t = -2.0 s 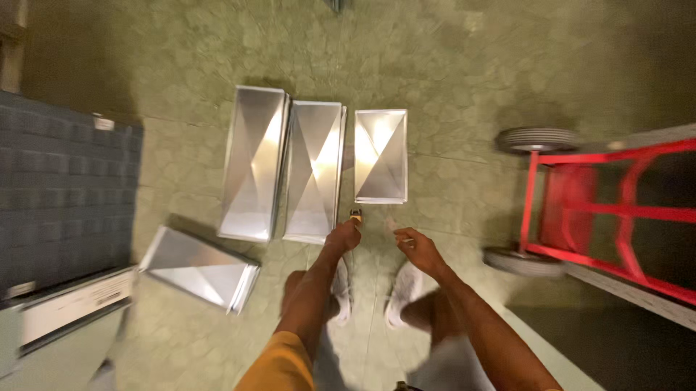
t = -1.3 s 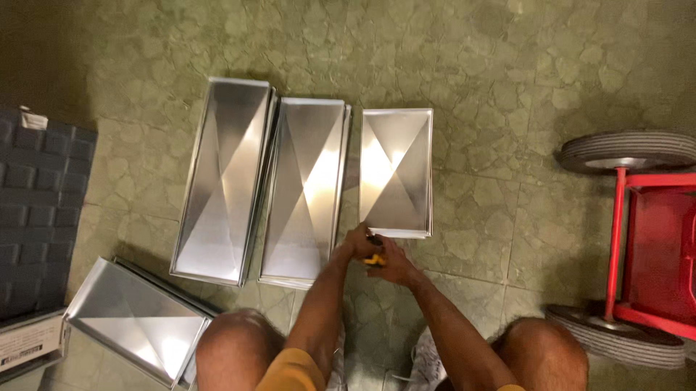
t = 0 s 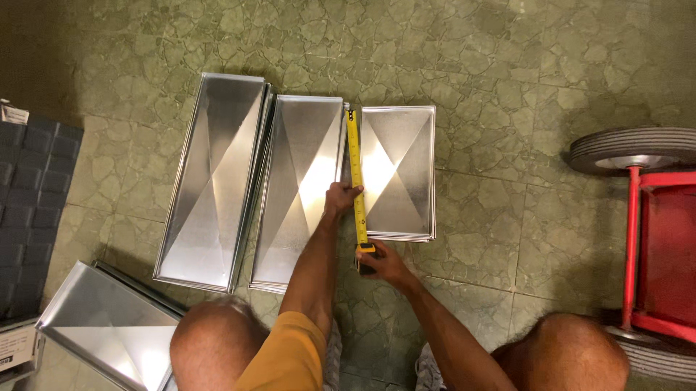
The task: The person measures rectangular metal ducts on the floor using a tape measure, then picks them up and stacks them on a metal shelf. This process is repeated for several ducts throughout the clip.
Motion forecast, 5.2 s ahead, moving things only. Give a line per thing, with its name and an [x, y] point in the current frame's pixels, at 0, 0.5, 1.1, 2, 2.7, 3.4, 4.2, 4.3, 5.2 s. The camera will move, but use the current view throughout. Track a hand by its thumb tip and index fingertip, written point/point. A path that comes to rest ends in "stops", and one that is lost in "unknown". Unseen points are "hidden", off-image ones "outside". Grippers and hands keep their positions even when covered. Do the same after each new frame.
yellow and black tape measure: [365, 258] [357, 263] [355, 269] [355, 259] [355, 255] [358, 255] [359, 262] [358, 262] [364, 254]
stack of short rectangular metal duct caps: [397, 172] [397, 172] [397, 172] [397, 172] [397, 172] [397, 172] [397, 172] [397, 172] [397, 156]
left hand: [365, 186]/[357, 196] [353, 187]/[349, 184] [354, 194]/[350, 191] [354, 191]/[351, 187] [355, 193]/[352, 190] [353, 238]/[351, 233] [366, 240]/[363, 251] [366, 236]/[362, 250] [365, 197]/[359, 191]
right hand: [355, 253]/[360, 242] [339, 263]/[348, 250] [338, 269]/[348, 260] [338, 258]/[352, 250] [337, 255]/[351, 247] [348, 270]/[359, 239] [354, 273]/[358, 242] [351, 274]/[357, 237] [414, 204]/[432, 191]

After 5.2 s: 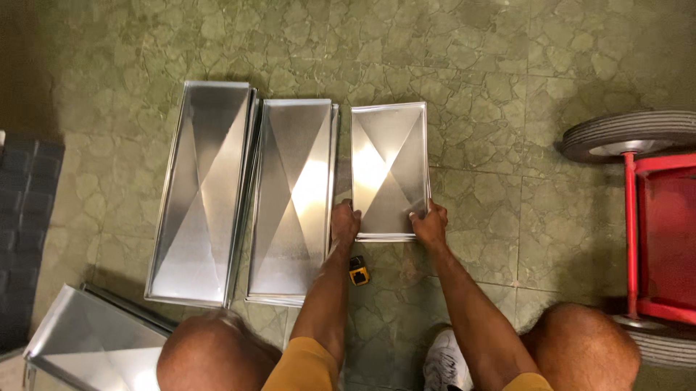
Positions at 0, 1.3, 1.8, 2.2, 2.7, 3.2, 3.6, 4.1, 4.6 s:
stack of short rectangular metal duct caps: [389, 171] [395, 146] outside hidden hidden hidden hidden hidden hidden
left hand: [358, 210]/[352, 204] [360, 177]/[342, 163] [380, 240]/[349, 203] unknown
right hand: [410, 215]/[428, 199] [435, 189]/[429, 193] [695, 288]/[609, 254] unknown

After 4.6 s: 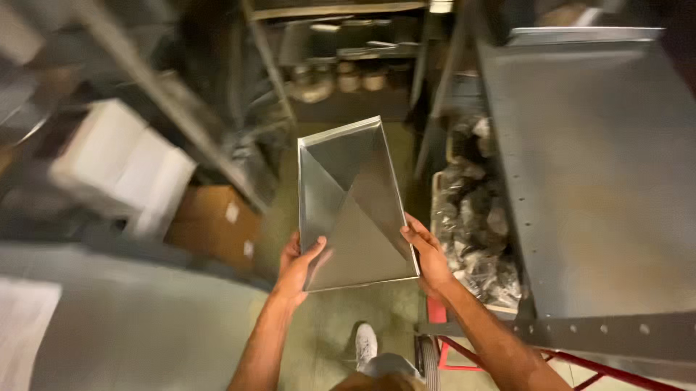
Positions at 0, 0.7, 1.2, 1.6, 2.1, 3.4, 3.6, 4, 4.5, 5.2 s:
stack of short rectangular metal duct caps: [353, 204] [380, 58] outside outside outside outside outside [564, 8] [565, 9] [562, 3]
left hand: [325, 240]/[316, 230] [355, 78]/[345, 83] [373, 22]/[388, 24] [444, 2]/[454, 6] outside [558, 6]/[577, 4] [556, 13]/[573, 13] [555, 23]/[572, 24] [555, 24]/[571, 24] [548, 8]/[570, 5]
right hand: [402, 228]/[399, 213] [431, 99]/[439, 90] [434, 61]/[454, 47] [498, 55]/[517, 53] [555, 23]/[571, 31] [559, 16]/[576, 26] [557, 19]/[575, 29] [552, 31]/[568, 44] [552, 32]/[570, 50] [556, 42]/[572, 55]

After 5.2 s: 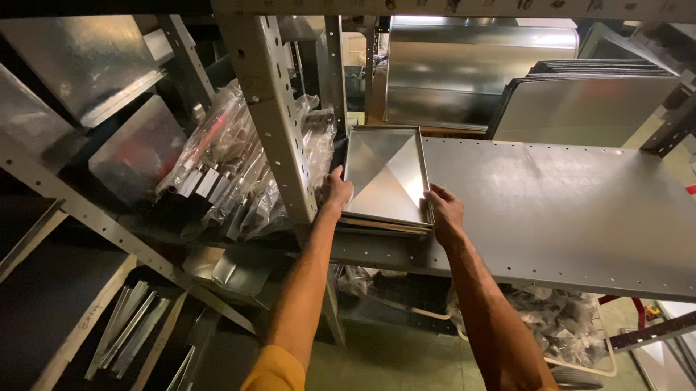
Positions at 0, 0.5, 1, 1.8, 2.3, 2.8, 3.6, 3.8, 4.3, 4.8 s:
left hand: [343, 181]/[341, 166] [345, 180]/[343, 166] [346, 181]/[344, 169] [348, 176]/[346, 166] [349, 176]/[343, 167] [353, 233]/[348, 212] outside outside outside outside
right hand: [422, 192]/[429, 186] [422, 191]/[430, 184] [422, 188]/[430, 183] [428, 189]/[432, 184] [430, 190]/[436, 183] [441, 251]/[446, 239] outside outside outside outside

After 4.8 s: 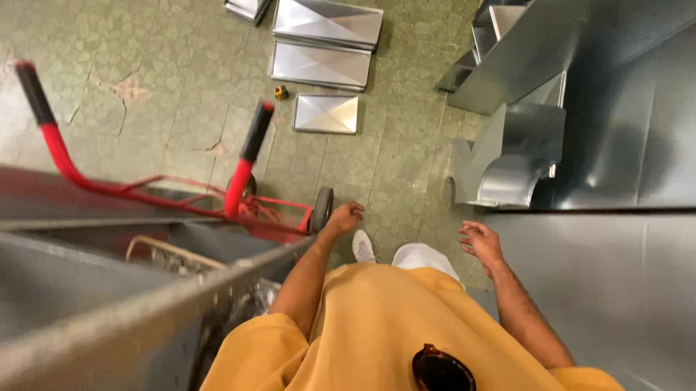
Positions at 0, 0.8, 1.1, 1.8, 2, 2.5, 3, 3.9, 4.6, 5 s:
left hand: [359, 212]/[365, 209] [356, 89]/[362, 88] [343, 75]/[345, 78] [242, 25]/[249, 30] [236, 21]/[233, 12] [245, 14]/[252, 18] outside [218, 18]/[226, 29] [282, 101]/[292, 90] [289, 99]/[293, 94]
right hand: [464, 228]/[462, 223] [440, 96]/[438, 98] [420, 86]/[418, 88] [348, 60]/[353, 62] [353, 41]/[357, 71] [323, 85]/[326, 87] [243, 60]/[248, 65] [196, 59]/[203, 68] [279, 101]/[286, 103] [267, 85]/[291, 93]

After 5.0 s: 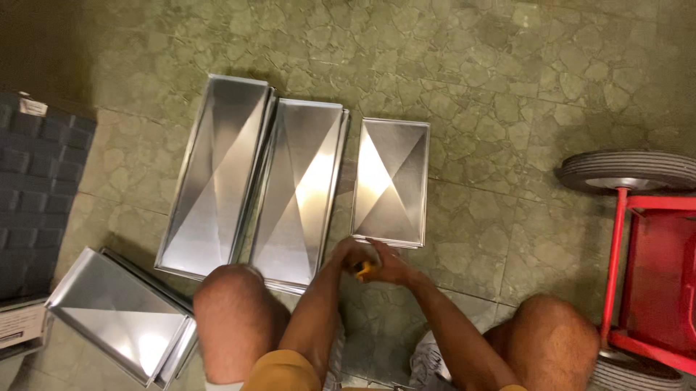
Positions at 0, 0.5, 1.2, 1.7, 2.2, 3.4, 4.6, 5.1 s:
yellow and black tape measure: [365, 267] [387, 226] [391, 239] [398, 264] [428, 275] [429, 271] [403, 253] [393, 255]
left hand: [374, 244]/[358, 238] [378, 198]/[376, 194] [386, 217]/[384, 216] [398, 186]/[395, 185] [426, 195]/[425, 198] [427, 193]/[424, 193] [409, 230]/[402, 246] [396, 230]/[386, 244]
right hand: [360, 280]/[367, 237] [375, 231]/[383, 211] [372, 229]/[383, 219] [386, 256]/[391, 245] [412, 273]/[429, 265] [413, 270]/[428, 264] [394, 272]/[404, 239] [390, 269]/[395, 237]

